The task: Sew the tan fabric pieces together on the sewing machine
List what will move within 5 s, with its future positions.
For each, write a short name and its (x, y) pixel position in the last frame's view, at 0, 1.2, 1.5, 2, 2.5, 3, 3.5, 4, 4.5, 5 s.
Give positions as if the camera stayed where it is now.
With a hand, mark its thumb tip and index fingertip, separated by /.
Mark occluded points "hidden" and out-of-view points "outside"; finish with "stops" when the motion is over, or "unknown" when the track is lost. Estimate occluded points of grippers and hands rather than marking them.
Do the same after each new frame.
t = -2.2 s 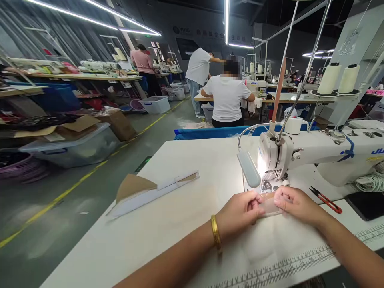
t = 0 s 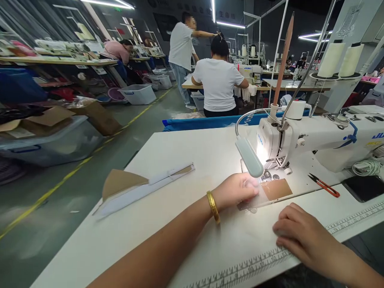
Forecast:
sheer pale tan fabric piece: (254, 194) (259, 193) (261, 193) (264, 192) (261, 195) (262, 192) stops
left hand: (260, 194)/(254, 192) (259, 197)/(262, 204) (259, 203)/(261, 205) (262, 201)/(260, 199) (262, 191)/(259, 184) (261, 193)/(259, 186) (261, 192)/(259, 187) (259, 196)/(260, 198) (260, 195)/(260, 196) (260, 200)/(260, 203)
right hand: (279, 233)/(278, 236) (269, 232)/(272, 242) (270, 234)/(273, 244) (272, 204)/(267, 207) (272, 194)/(266, 198) (272, 194)/(264, 195) (273, 193)/(264, 195) (272, 193)/(268, 200) (271, 193)/(269, 200) (275, 193)/(270, 200)

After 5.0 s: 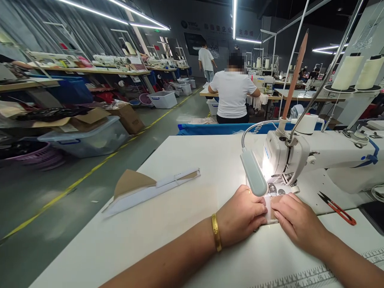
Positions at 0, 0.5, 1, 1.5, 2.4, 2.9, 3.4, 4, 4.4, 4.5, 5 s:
sheer pale tan fabric piece: (268, 208) (268, 208) (267, 208) (267, 208) (268, 207) (269, 206) (269, 203) (269, 203) (268, 199) stops
left hand: (264, 217)/(263, 220) (259, 210)/(260, 220) (257, 206)/(258, 217) (256, 204)/(256, 212) (266, 210)/(266, 218) (266, 211)/(266, 220) (263, 205)/(266, 215) (263, 207)/(264, 219) (264, 200)/(266, 208) (264, 200)/(267, 208) (266, 203)/(268, 209)
right hand: (280, 211)/(274, 218) (279, 213)/(270, 217) (282, 215)/(271, 219) (282, 216)/(271, 220) (280, 219)/(271, 227) (283, 218)/(270, 223) (283, 217)/(269, 220) (284, 217)/(268, 218) (282, 211)/(268, 209) (283, 211)/(269, 210) (282, 211)/(269, 213)

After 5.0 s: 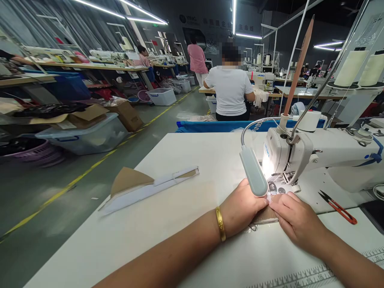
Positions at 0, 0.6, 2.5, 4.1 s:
sheer pale tan fabric piece: (269, 198) (270, 196) (252, 151) hidden
left hand: (266, 202)/(268, 208) (264, 202)/(264, 211) (250, 158)/(248, 159) (204, 216)/(206, 219)
right hand: (282, 211)/(269, 212) (280, 210)/(274, 216) (281, 201)/(276, 195) (281, 204)/(276, 200)

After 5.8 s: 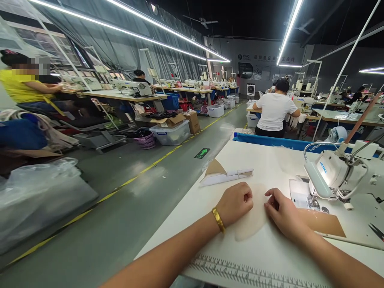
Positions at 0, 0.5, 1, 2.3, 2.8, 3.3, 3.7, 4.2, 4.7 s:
sheer pale tan fabric piece: (254, 212) (279, 213) (325, 223) (342, 253) (330, 232) (321, 217) (321, 219) (309, 211) (305, 213)
left hand: (246, 199)/(249, 202) (266, 210)/(276, 187) (317, 225)/(309, 228) (338, 259)/(336, 263) unknown
right hand: (266, 204)/(265, 199) (285, 212)/(290, 221) (335, 220)/(340, 231) unknown

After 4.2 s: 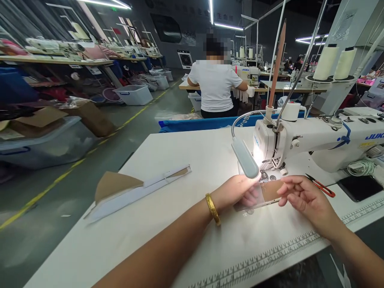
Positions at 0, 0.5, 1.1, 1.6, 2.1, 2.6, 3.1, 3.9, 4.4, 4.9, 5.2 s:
left hand: (266, 177)/(259, 191) (258, 195)/(251, 190) (252, 186)/(249, 187) (247, 196)/(253, 189) (248, 185)/(248, 184) (245, 185)/(253, 184) (245, 186)/(257, 187) (254, 189)/(260, 192) (257, 192)/(263, 191) (257, 193)/(262, 194) (256, 193)/(262, 194)
right hand: (288, 200)/(280, 188) (254, 229)/(259, 241) (272, 222)/(274, 230) (275, 216)/(278, 222) (274, 217)/(277, 223) (277, 217)/(275, 222) (276, 213)/(273, 217) (273, 218)/(270, 223) (274, 217)/(272, 221) (274, 219)/(271, 223) (270, 199)/(263, 202)

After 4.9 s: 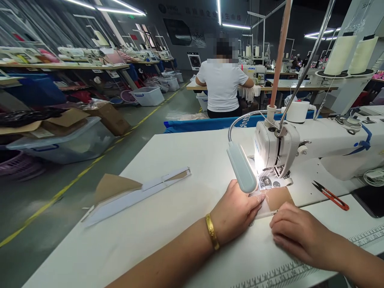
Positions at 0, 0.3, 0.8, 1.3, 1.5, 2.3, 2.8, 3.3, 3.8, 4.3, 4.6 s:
sheer pale tan fabric piece: (262, 205) (262, 205) (261, 205) (261, 204) (261, 205) (263, 203) (263, 202) (264, 201) (264, 200) (264, 197) (264, 195)
left hand: (260, 201)/(264, 202) (258, 201)/(264, 203) (261, 203)/(259, 197) (260, 200)/(257, 195) (260, 201)/(258, 195) (260, 204)/(258, 203) (258, 203)/(259, 203) (259, 205)/(259, 205) (258, 202)/(259, 211) (260, 201)/(259, 205) (259, 196)/(258, 206)
right hand: (277, 234)/(274, 239) (274, 209)/(266, 212) (273, 205)/(265, 208) (274, 205)/(263, 206) (273, 206)/(263, 206) (274, 204)/(268, 211) (272, 201)/(264, 203) (272, 202)/(265, 204) (272, 204)/(267, 209) (275, 201)/(264, 200) (275, 201)/(267, 207)

